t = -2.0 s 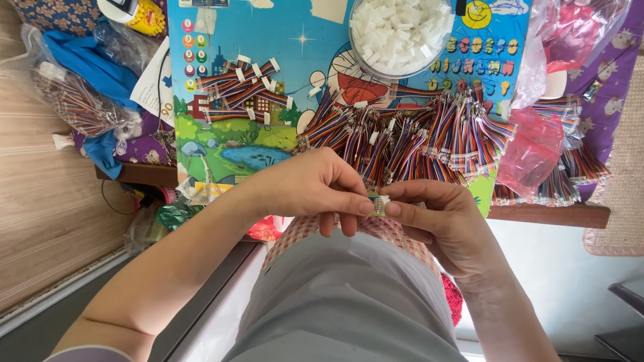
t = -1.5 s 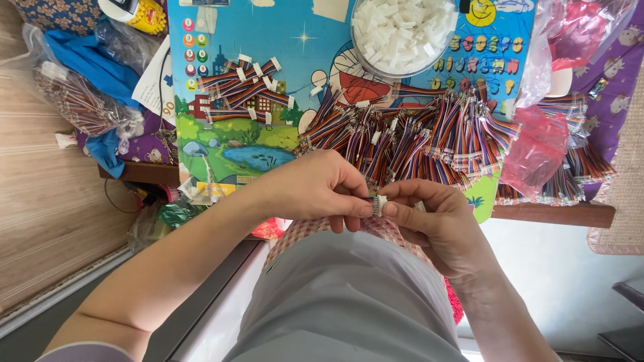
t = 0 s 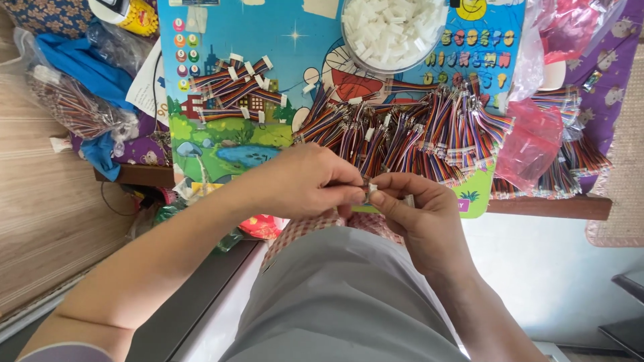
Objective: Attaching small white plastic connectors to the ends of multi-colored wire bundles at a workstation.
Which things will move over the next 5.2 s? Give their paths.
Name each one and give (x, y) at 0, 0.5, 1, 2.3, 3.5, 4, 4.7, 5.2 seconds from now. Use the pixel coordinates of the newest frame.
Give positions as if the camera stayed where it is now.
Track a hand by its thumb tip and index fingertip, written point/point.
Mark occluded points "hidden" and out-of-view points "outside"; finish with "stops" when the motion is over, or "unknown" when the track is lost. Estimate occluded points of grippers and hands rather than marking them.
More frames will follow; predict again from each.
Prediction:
multi-colored wire bundle: (363, 190) (361, 188) (363, 173) (214, 98) stops
small white plastic connector: (372, 190) (369, 188) (379, 176) (236, 95) stops
small white plastic connector: hidden hidden hidden hidden hidden (406, 179) (387, 189) (387, 193)
left hand: (357, 196)/(354, 211) (361, 191)/(350, 205) (359, 175)/(349, 181) (379, 159)/(366, 172) (394, 178)/(395, 187) (388, 169)/(394, 175) (380, 203)/(383, 213) (368, 207)/(372, 215)
right hand: (369, 196)/(374, 185) (366, 195)/(371, 184) (383, 182)/(385, 168) (397, 179)/(391, 183) (397, 149)/(387, 159) (420, 154)/(392, 138) (389, 196)/(383, 184) (395, 205)/(387, 186)

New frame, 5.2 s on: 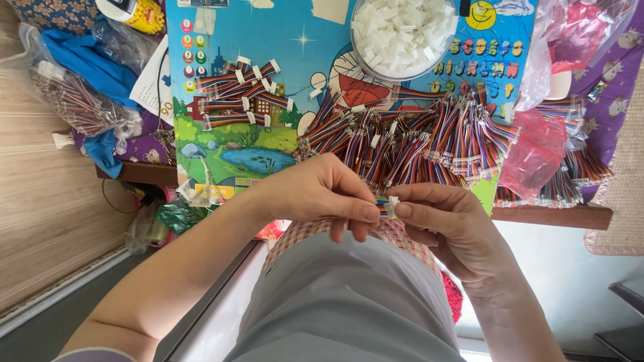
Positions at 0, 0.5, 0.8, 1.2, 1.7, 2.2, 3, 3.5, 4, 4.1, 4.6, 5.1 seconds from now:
multi-colored wire bundle: (362, 209) (349, 209) (362, 207) (363, 207) (366, 195) (366, 193) hidden hidden hidden hidden hidden hidden
multi-colored wire bundle: hidden hidden hidden hidden hidden hidden hidden hidden (376, 168) (371, 174) (369, 206) (365, 182)
small white plastic connector: (393, 203) (390, 204) (387, 207) (384, 206) (377, 194) (379, 193) hidden hidden hidden hidden hidden hidden
left hand: (376, 218)/(380, 227) (371, 214)/(380, 221) (369, 217)/(382, 220) (365, 213)/(378, 216) (368, 203)/(372, 218) (366, 192)/(357, 208) (328, 129)/(325, 122) (385, 192)/(382, 184) (387, 184)/(391, 182) (377, 161)/(389, 167) (400, 190)/(398, 206) (375, 176)/(383, 186)
right hand: (401, 216)/(393, 196) (398, 216)/(390, 195) (395, 215)/(389, 196) (389, 214)/(387, 197) (373, 203)/(378, 190) (376, 202)/(382, 190) (400, 190)/(400, 190) (391, 182)/(378, 190) (375, 200)/(369, 201) (369, 204)/(362, 208) (388, 169)/(381, 164) (404, 191)/(397, 151)

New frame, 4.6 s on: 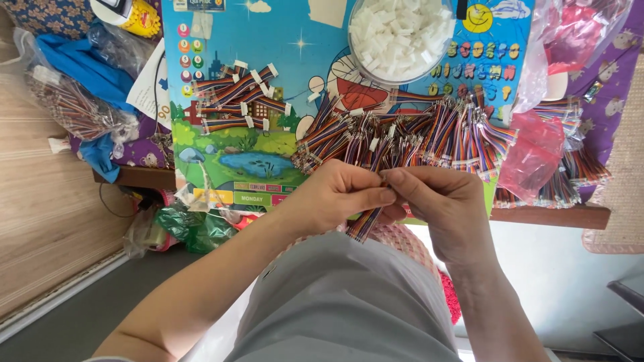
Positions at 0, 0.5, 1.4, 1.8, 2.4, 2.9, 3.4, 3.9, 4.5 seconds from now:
multi-colored wire bundle: (370, 211) (365, 187) (361, 208) (362, 212) (363, 208) (351, 211) (362, 213) (364, 212) (365, 205)
small white plastic connector: hidden (409, 186) (381, 202) (385, 209) (387, 206) (383, 207) (381, 213) (381, 214) (381, 206)
left hand: (401, 196)/(399, 211) (375, 181)/(384, 191) (374, 209)/(380, 214) (372, 221)/(371, 229) (370, 215)/(371, 225) (367, 213)/(370, 220) (366, 218)/(373, 220) (368, 221)/(375, 224) (367, 210)/(373, 217)
right hand: (388, 174)/(381, 169) (405, 196)/(396, 155) (377, 212)/(371, 195) (392, 214)/(381, 200) (396, 213)/(384, 197) (389, 213)/(381, 197) (384, 218)/(378, 205) (387, 220)/(382, 208) (382, 210)/(383, 200)

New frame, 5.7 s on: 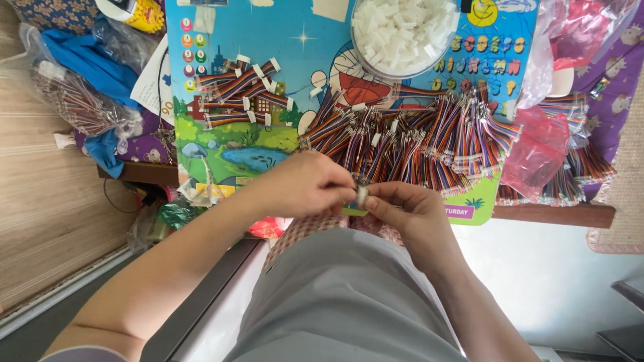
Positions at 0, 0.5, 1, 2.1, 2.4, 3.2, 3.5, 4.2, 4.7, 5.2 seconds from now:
small white plastic connector: hidden hidden hidden hidden hidden (401, 181) (388, 200) (391, 211) stops
left hand: (356, 192)/(355, 210) (367, 179)/(356, 176) (379, 176)/(372, 185) (392, 204)/(397, 207) (388, 188)/(388, 190) (377, 211)/(379, 223) (377, 213)/(384, 217) (370, 218)/(372, 228) stops
right hand: (360, 201)/(358, 193) (374, 193)/(369, 194) (369, 195)/(367, 184) (390, 164)/(375, 167) (397, 166)/(383, 164) (403, 189)/(401, 157) (391, 201)/(382, 189) (398, 218)/(389, 201) (397, 219)/(388, 200) (402, 215)/(394, 198)

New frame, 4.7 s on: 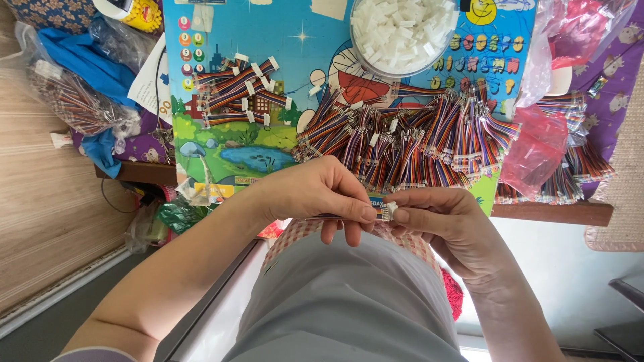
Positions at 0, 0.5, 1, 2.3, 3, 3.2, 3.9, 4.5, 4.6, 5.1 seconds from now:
multi-colored wire bundle: (354, 214) (355, 212) (354, 209) (353, 200) (369, 195) (368, 193) (242, 82) (259, 90) (258, 90) hidden
small white plastic connector: (391, 209) (394, 207) (390, 207) (382, 198) (383, 195) (379, 192) hidden hidden hidden hidden
left hand: (371, 219)/(373, 230) (375, 217)/(377, 228) (371, 211)/(378, 221) (373, 187)/(372, 209) (365, 193)/(351, 208) (369, 191)/(348, 203) (265, 95)/(263, 81) (281, 105)/(283, 96) (282, 104)/(284, 95) (311, 131)/(311, 125)
right hand: (400, 219)/(392, 199) (405, 215)/(397, 198) (397, 213)/(390, 196) (382, 202)/(384, 190) (379, 202)/(381, 190) (375, 199)/(377, 187) (378, 23)/outside (351, 23)/(362, 24) (350, 20)/(364, 26) outside

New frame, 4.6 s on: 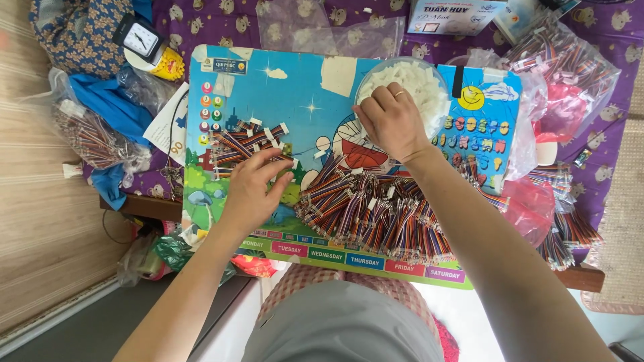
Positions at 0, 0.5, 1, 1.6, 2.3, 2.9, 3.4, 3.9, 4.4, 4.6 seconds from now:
multi-colored wire bundle: hidden hidden hidden (360, 207) (352, 278) (370, 258) (365, 256) (360, 256) (358, 257) (360, 263)
handful of white plastic connectors: hidden hidden (414, 159) (414, 206) (414, 286) (414, 288) (414, 268) (407, 260) (404, 266) (411, 272)
left hand: (290, 173)/(293, 165) (315, 194)/(315, 187) (322, 206)/(317, 199) (366, 233)/(371, 228) (383, 279)/(378, 294) (370, 263)/(368, 279) (373, 257)/(377, 262) (373, 255)/(380, 258) (371, 254)/(375, 260) (371, 269)/(376, 273)
right hand: (356, 105)/(368, 111) (397, 68)/(395, 92) (418, 135)/(409, 131) (352, 243)/(346, 245) (391, 244)/(375, 242) (394, 246)/(383, 241) (408, 229)/(380, 218) (390, 240)/(383, 223) (383, 250)/(373, 236) (384, 257)/(373, 242)

